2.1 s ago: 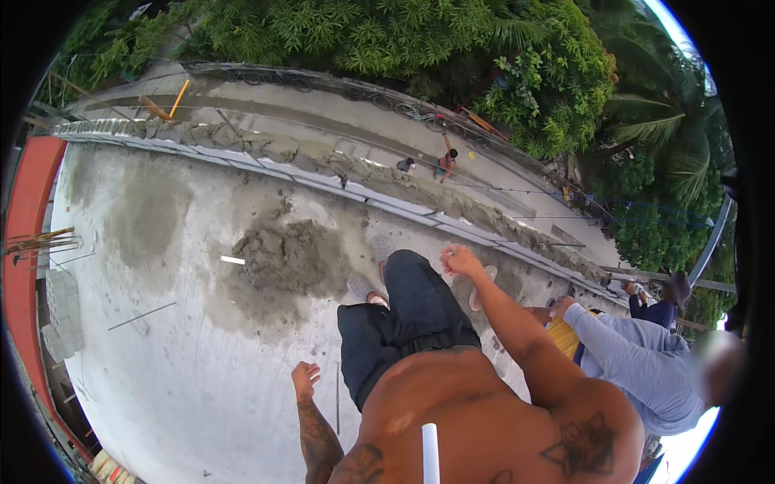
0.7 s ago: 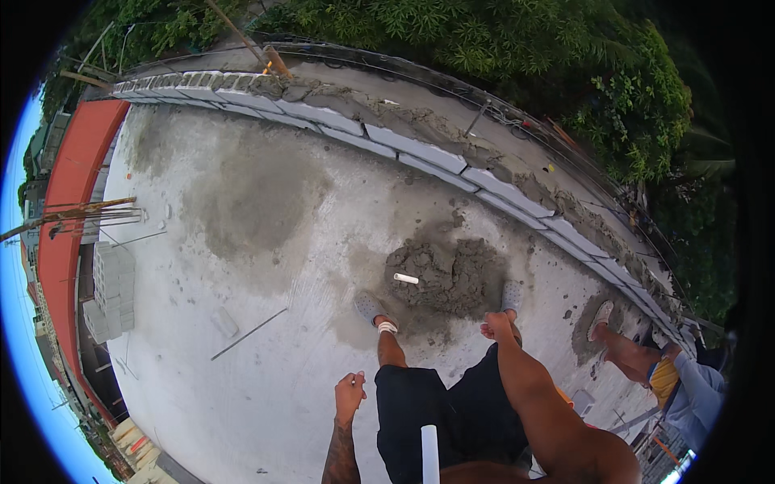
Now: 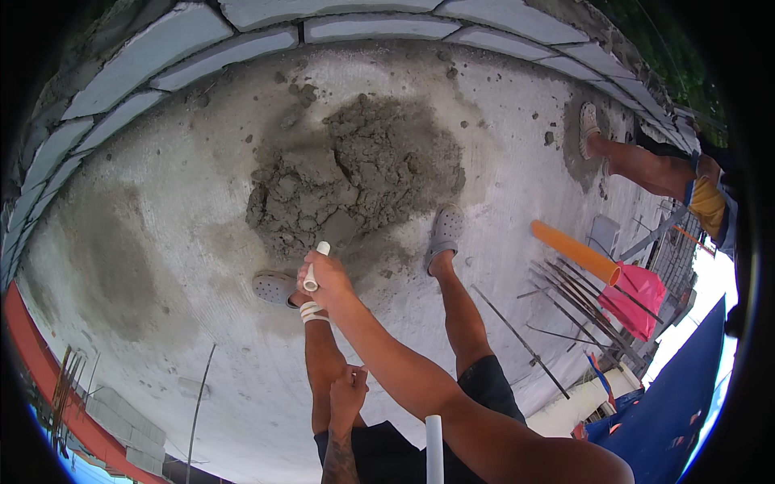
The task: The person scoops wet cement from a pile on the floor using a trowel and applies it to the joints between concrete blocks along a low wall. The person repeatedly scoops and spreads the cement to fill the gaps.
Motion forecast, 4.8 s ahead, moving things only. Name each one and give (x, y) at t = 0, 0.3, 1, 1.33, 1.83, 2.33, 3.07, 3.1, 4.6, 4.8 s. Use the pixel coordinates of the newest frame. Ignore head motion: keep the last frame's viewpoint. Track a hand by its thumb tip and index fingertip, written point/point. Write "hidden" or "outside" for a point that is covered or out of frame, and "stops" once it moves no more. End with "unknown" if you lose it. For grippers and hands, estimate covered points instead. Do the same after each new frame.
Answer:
pointed metal trowel with white handle: (329, 238) (453, 208) (401, 180) (400, 178) (473, 177) (405, 165) (462, 177) (441, 178) (62, 266) (23, 242)
left hand: (365, 369)/(361, 374) (403, 332)/(396, 338) (398, 326)/(390, 327) (398, 317)/(389, 319) (388, 311)/(381, 311) (394, 312)/(386, 311) (393, 317)/(384, 316) (396, 320)/(388, 319) (202, 414)/(210, 410) (143, 388)/(152, 386)
right hand: (305, 256)/(307, 258) (471, 243)/(474, 232) (418, 200)/(425, 203) (407, 207)/(410, 216) (482, 198)/(482, 205) (421, 189)/(427, 193) (464, 198)/(466, 205) (452, 194)/(454, 201) (67, 270)/(82, 265) (23, 236)/(35, 237)

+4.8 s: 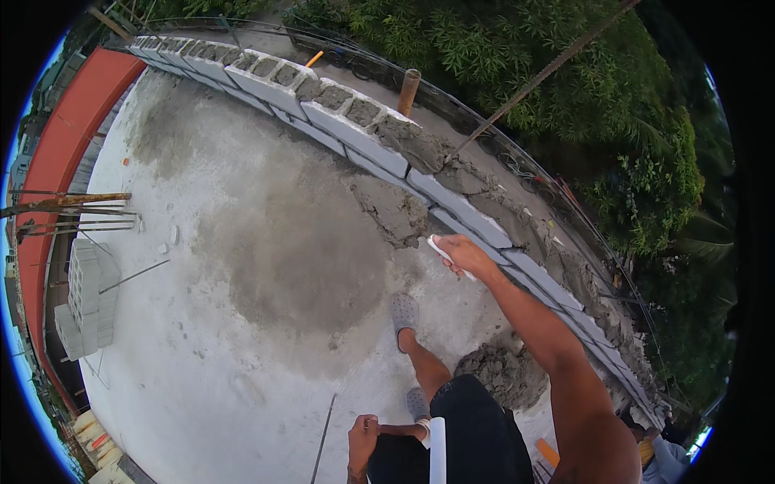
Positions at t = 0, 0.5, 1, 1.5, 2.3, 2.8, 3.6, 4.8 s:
pointed metal trowel with white handle: (412, 225) (391, 128) (382, 171) (395, 194) (457, 437) (496, 403) (489, 389) (510, 398)
left hand: (373, 419)/(374, 419) (318, 356)/(319, 356) (280, 278)/(282, 281) (316, 295)/(314, 294) (456, 416)/(451, 407) (465, 402)/(459, 392) (440, 429)/(436, 422) (450, 415)/(446, 407)
right hand: (434, 238)/(440, 259) (406, 149)/(418, 147) (370, 203)/(366, 216) (386, 236)/(388, 247) (451, 438)/(439, 436) (488, 410)/(475, 412) (484, 401)/(470, 402) (507, 409)/(492, 412)

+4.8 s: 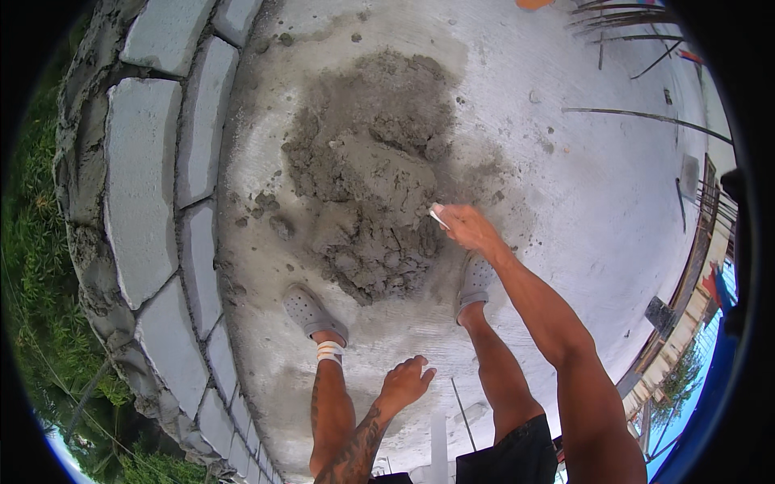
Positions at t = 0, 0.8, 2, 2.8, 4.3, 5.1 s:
pointed metal trowel with white handle: (412, 196) (436, 409) (229, 477) (255, 460) (454, 432) (517, 311)
left hand: (432, 371)/(422, 364) (331, 462)/(332, 461) (386, 479)/(390, 474) outside (345, 471)/(336, 464) (371, 424)/(359, 405)
right hand: (437, 207)/(448, 233) (465, 427)/(470, 434) (230, 481)/(225, 472) (272, 473)/(274, 466) (456, 436)/(459, 448) (520, 360)/(524, 352)

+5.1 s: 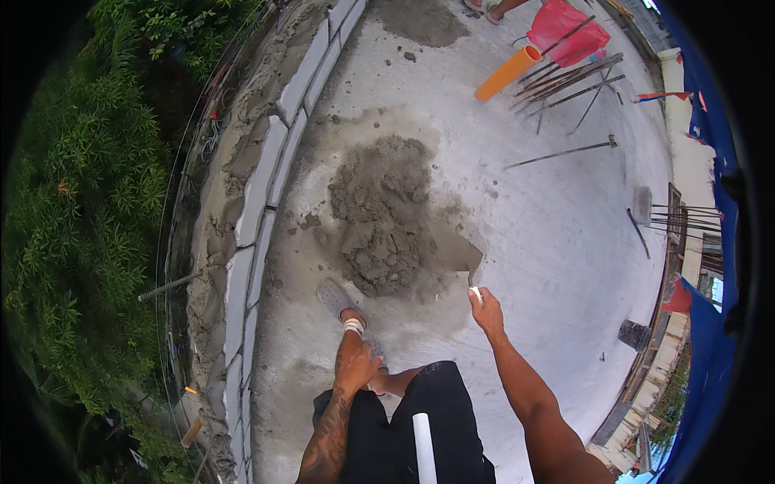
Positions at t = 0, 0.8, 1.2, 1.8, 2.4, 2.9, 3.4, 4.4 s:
pointed metal trowel with white handle: (465, 264) (408, 205) (383, 208) (394, 202) (377, 211) (429, 185) (383, 215) (443, 338)
left hand: (380, 358)/(370, 349) (457, 333)/(450, 330) (433, 302)/(427, 303) (449, 296)/(445, 297) (435, 293)/(431, 296) (439, 291)/(434, 292) (426, 296)/(420, 295) (354, 467)/(359, 470)
right hand: (472, 292)/(477, 294) (416, 198)/(422, 207) (401, 211)/(407, 209) (409, 200)/(421, 208) (394, 218)/(402, 220) (443, 185)/(455, 190) (395, 208)/(412, 215) (460, 347)/(470, 356)

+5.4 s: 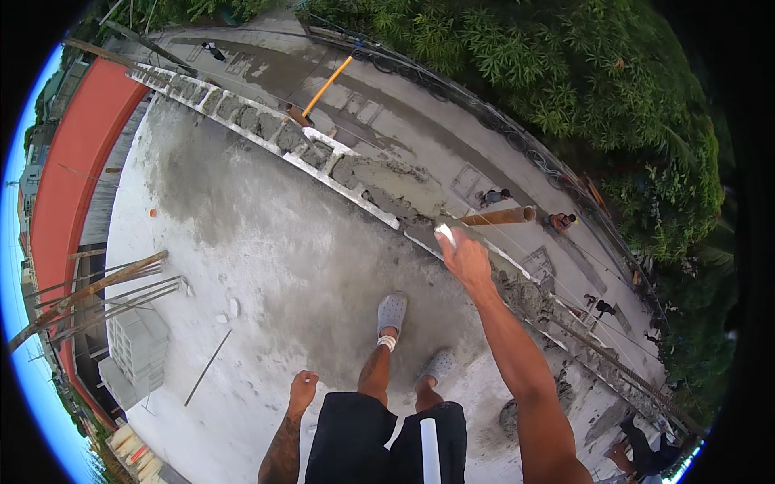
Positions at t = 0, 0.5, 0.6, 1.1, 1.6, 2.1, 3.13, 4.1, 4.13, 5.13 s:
pointed metal trowel with white handle: (420, 218) (446, 252) (432, 242) (428, 267) (486, 336) (422, 464) (451, 471) (506, 426) (505, 427) (505, 433)
left hand: (316, 375)/(313, 375) (311, 372)/(312, 374) (319, 366)/(320, 368) (333, 334)/(331, 337) (347, 325)/(338, 315) (308, 333)/(313, 298) (438, 402)/(454, 386) (497, 438)/(498, 430) (495, 438)/(496, 430) (477, 438)/(475, 430)
right hand: (441, 240)/(453, 242) (458, 289)/(472, 283) (434, 281)/(446, 274) (423, 293)/(415, 303) (482, 371)/(486, 368) (400, 463)/(388, 470) (439, 469)/(436, 462) (500, 434)/(491, 432) (498, 436)/(489, 434) (504, 432)/(499, 430)

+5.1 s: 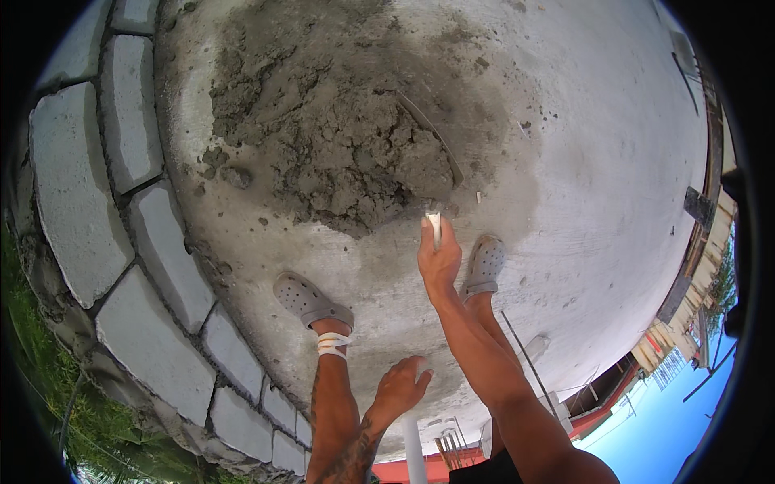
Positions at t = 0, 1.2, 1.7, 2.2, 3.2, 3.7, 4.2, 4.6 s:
pointed metal trowel with white handle: (432, 184) (419, 165) (447, 174) (408, 208) (455, 217) (421, 177) (462, 243) (431, 173)
left hand: (429, 374)/(421, 362) (447, 375)/(438, 360) (451, 364)/(441, 351) (443, 362)/(432, 348) (441, 357)/(431, 344) (440, 365)/(430, 352) (434, 361)/(424, 346) (428, 366)/(418, 348)
right hand: (425, 213)/(428, 219) (440, 190)/(445, 200) (455, 204)/(461, 224) (421, 230)/(426, 262) (477, 256)/(478, 277) (430, 202)/(427, 223) (452, 261)/(443, 279) (446, 192)/(442, 219)

